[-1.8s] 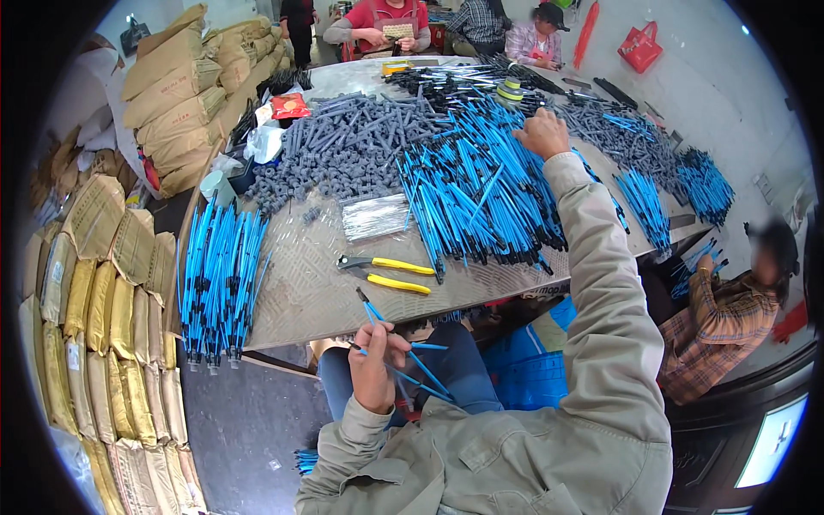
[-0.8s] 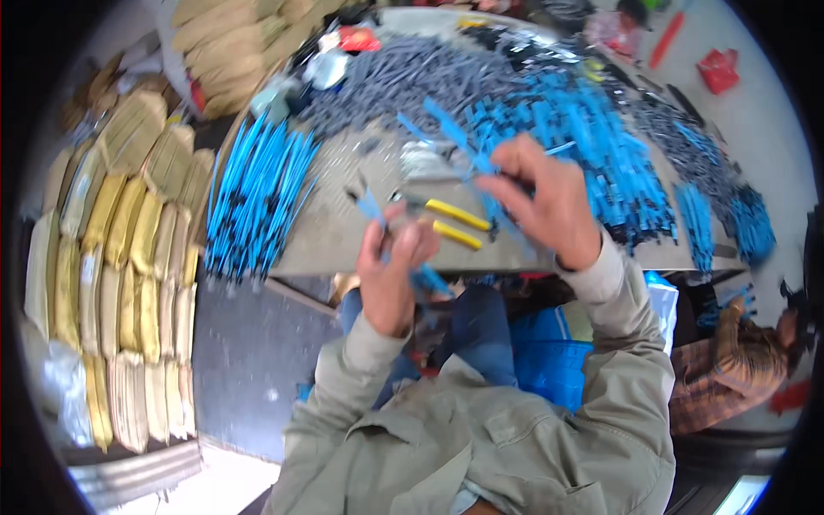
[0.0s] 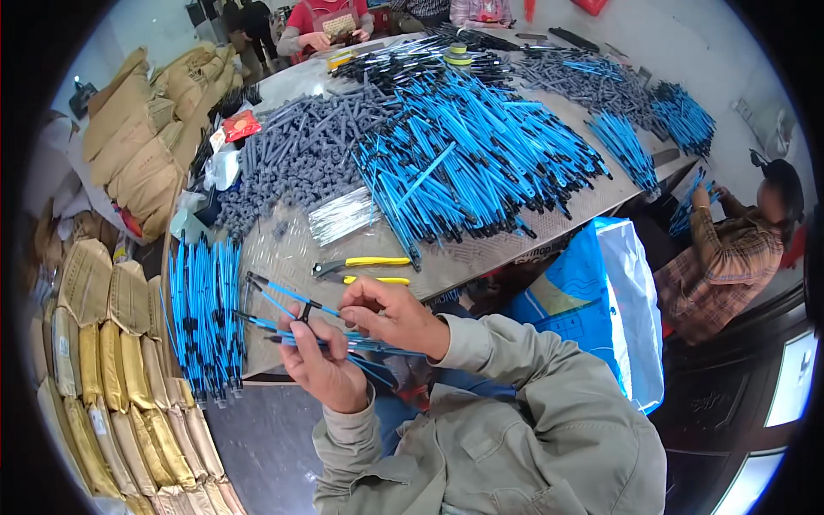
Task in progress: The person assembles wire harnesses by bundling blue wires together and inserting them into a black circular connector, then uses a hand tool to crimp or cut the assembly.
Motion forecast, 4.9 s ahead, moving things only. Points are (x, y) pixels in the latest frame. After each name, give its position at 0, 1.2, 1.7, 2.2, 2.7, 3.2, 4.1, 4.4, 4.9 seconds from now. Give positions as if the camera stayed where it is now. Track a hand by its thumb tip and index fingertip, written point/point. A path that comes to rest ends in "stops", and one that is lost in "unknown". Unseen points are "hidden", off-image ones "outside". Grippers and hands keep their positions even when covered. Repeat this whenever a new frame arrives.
bundle of blue black-tipped rods: (328, 340) (315, 338) (288, 349) (299, 375) (307, 379) (281, 354) (337, 360) (309, 338) (323, 345)
left hand: (291, 325)/(297, 314) (281, 314)/(293, 296) (266, 324)/(267, 316) (260, 358)/(266, 343) (296, 370)/(307, 356) (263, 340)/(264, 322) (316, 344)/(318, 328) (275, 315)/(275, 291) (290, 333)/(290, 317)
right hand: (349, 318)/(348, 309) (390, 280)/(397, 269) (378, 340)/(382, 331) (385, 225)/(383, 223) (367, 155)/(377, 151) (325, 336)/(323, 319) (502, 160)/(505, 171) (451, 294)/(459, 308) (396, 353)/(395, 363)

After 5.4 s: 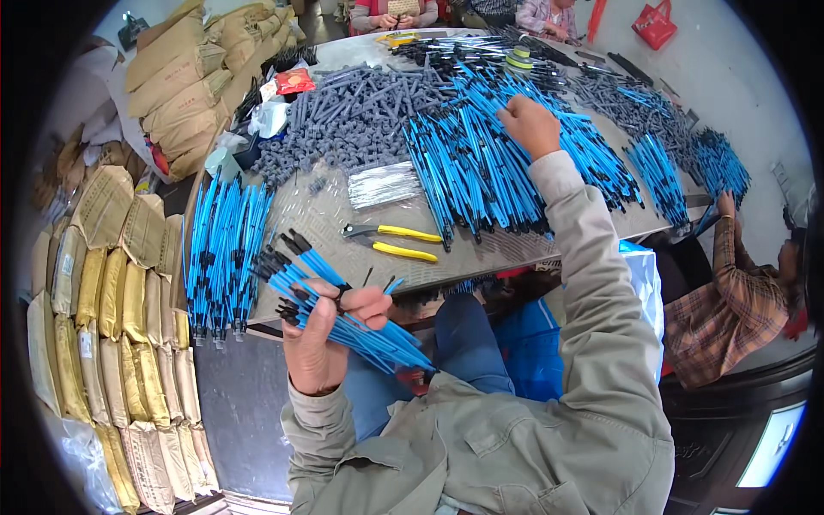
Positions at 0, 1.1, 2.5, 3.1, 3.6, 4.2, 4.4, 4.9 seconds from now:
bundle of blue black-tipped rods: (342, 315) (329, 290) (329, 294) (324, 295) (335, 298) (337, 299) (322, 294) (349, 286)
left hand: (332, 308)/(331, 294) (310, 274)/(315, 253) (309, 273)/(311, 254) (319, 279)/(323, 261) (334, 276)/(336, 259) (323, 277)/(328, 259) (311, 268)/(317, 251) (331, 257)/(340, 242)
right hand: (502, 110)/(511, 109) (505, 119)/(514, 117) (478, 147)/(490, 141) (415, 163)/(433, 159) (447, 156)/(455, 157) (467, 153)/(465, 155) (525, 210)/(519, 199) (438, 292)/(434, 277)

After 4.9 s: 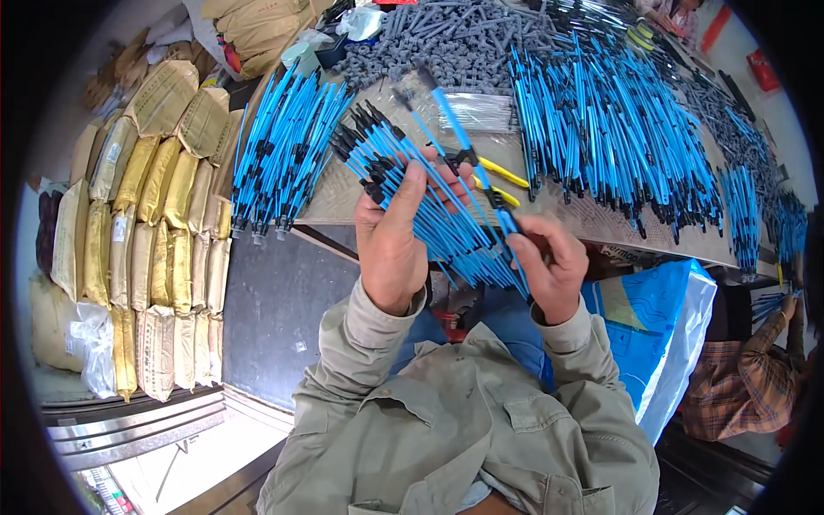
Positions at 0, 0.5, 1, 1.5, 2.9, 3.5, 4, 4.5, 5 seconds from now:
bundle of blue black-tipped rods: (425, 206) (354, 252) (453, 252) (479, 258) (489, 275) (421, 237) (432, 341) (439, 221) (433, 204)
yellow-handled pliers: (489, 178) (466, 166) (487, 163) stops
left hand: (416, 168)/(429, 155) (398, 280)/(388, 254) (484, 279)/(486, 264) (500, 288)/(504, 267) (509, 305)/(515, 284) (467, 278)/(474, 245) (443, 397)/(475, 384) (456, 255)/(464, 239) (441, 225)/(455, 211)
right hand: (518, 241)/(518, 223) (478, 183)/(478, 159) (482, 272)/(486, 254) (488, 281)/(498, 259) (509, 272)/(491, 236) (486, 308)/(418, 311) (518, 262)/(417, 244) (468, 109)/(469, 112) (475, 99)/(475, 96)

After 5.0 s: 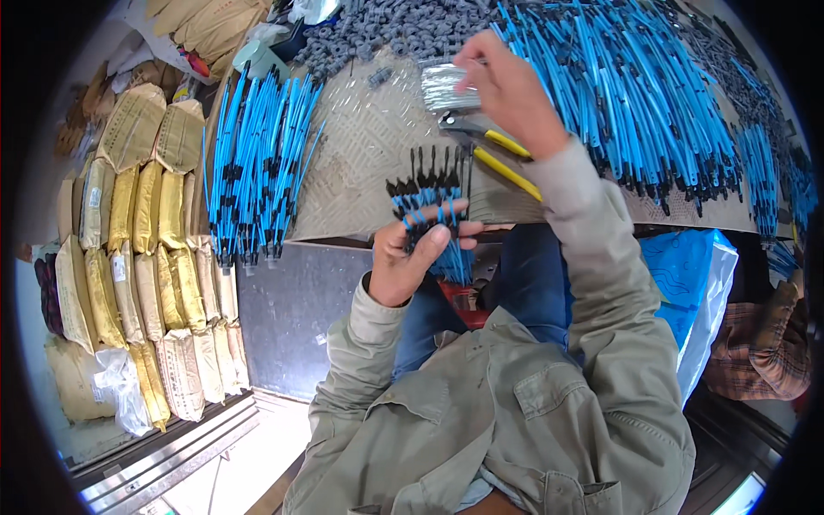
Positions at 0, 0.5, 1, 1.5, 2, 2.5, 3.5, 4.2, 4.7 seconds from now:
thin silver wire: (461, 75) (474, 215) (465, 213) (462, 212) (460, 216) (460, 208) (444, 210) stops
right hand: (468, 71)/(468, 68) (503, 216)/(482, 205) (495, 217)/(476, 201) (498, 223)/(480, 201) (493, 224)/(476, 203) (488, 214)/(472, 195) (503, 211)/(458, 193) (497, 217)/(463, 198) (493, 219)/(464, 202)

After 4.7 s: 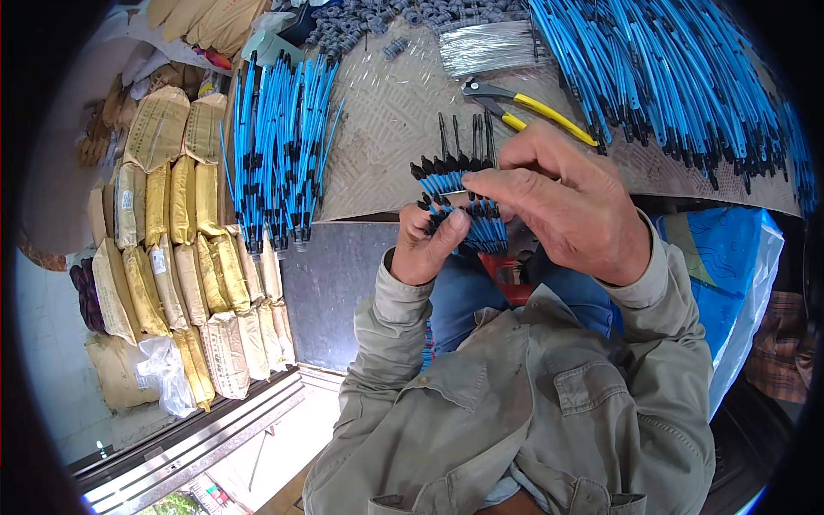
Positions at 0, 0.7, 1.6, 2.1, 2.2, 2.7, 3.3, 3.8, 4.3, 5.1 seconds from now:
bundle of blue black-tipped rods: (457, 196) (458, 194) (459, 195) (456, 202) (457, 202) (458, 198) (457, 208) (468, 206) (461, 186) (451, 180)
thin silver wire: (463, 192) (462, 198) (446, 208) (444, 207) (444, 207) (441, 211) (463, 207) (476, 205) (467, 179) (446, 167)
left hand: (458, 211)/(477, 187) (466, 211)/(479, 196) (438, 209)/(455, 204) (423, 213)/(476, 194) (414, 220)/(469, 189) (417, 230)/(463, 178) (496, 221)/(486, 197) (500, 232)/(506, 212) (493, 217)/(502, 197) (478, 205)/(488, 198)
right hand: (520, 193)/(483, 176) (506, 211)/(480, 189) (499, 215)/(463, 192) (503, 221)/(448, 190) (508, 215)/(453, 186) (511, 208)/(453, 191) (461, 214)/(437, 194) (480, 185)/(447, 163) (494, 38)/(496, 38) (500, 43)/(494, 38)

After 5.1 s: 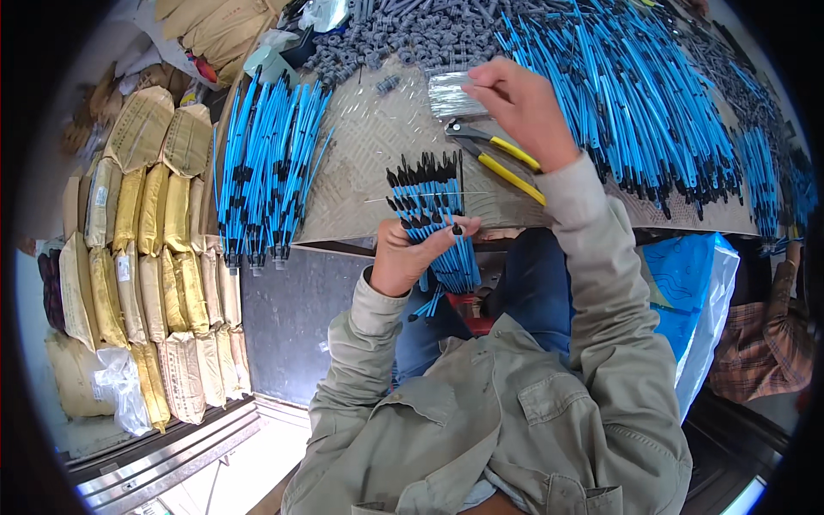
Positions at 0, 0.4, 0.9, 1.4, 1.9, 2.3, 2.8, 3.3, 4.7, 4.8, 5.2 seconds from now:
bundle of blue black-tipped rods: (431, 209) (430, 208) (432, 210) (433, 213) (435, 211) (435, 213) (436, 217) (436, 217) (438, 230) (437, 232) (432, 234)
thin silver wire: (427, 196) (420, 198) (421, 203) (422, 205) (426, 203) (429, 208) (431, 216) (437, 223) (427, 240) stops
thin silver wire: (466, 85) (472, 157) (466, 165) (464, 166) (462, 165) (462, 171) (462, 176) (443, 178) (427, 203) stops
left hand: (454, 232)/(464, 226) (452, 233)/(462, 229) (457, 237)/(466, 230) (459, 240)/(468, 230) (459, 240)/(468, 229) (461, 241)/(470, 230) (461, 246)/(470, 231) (460, 253)/(468, 228) (457, 259)/(463, 238) (456, 261)/(462, 241) (457, 266)/(462, 249)
right hand: (485, 89)/(481, 84) (508, 166)/(484, 149) (502, 169)/(477, 153) (503, 172)/(479, 158) (489, 174)/(474, 160) (490, 173)/(481, 160) (484, 173)/(484, 164) (448, 190)/(440, 172) (443, 205)/(424, 193) (438, 204)/(421, 193) (426, 206)/(420, 191)

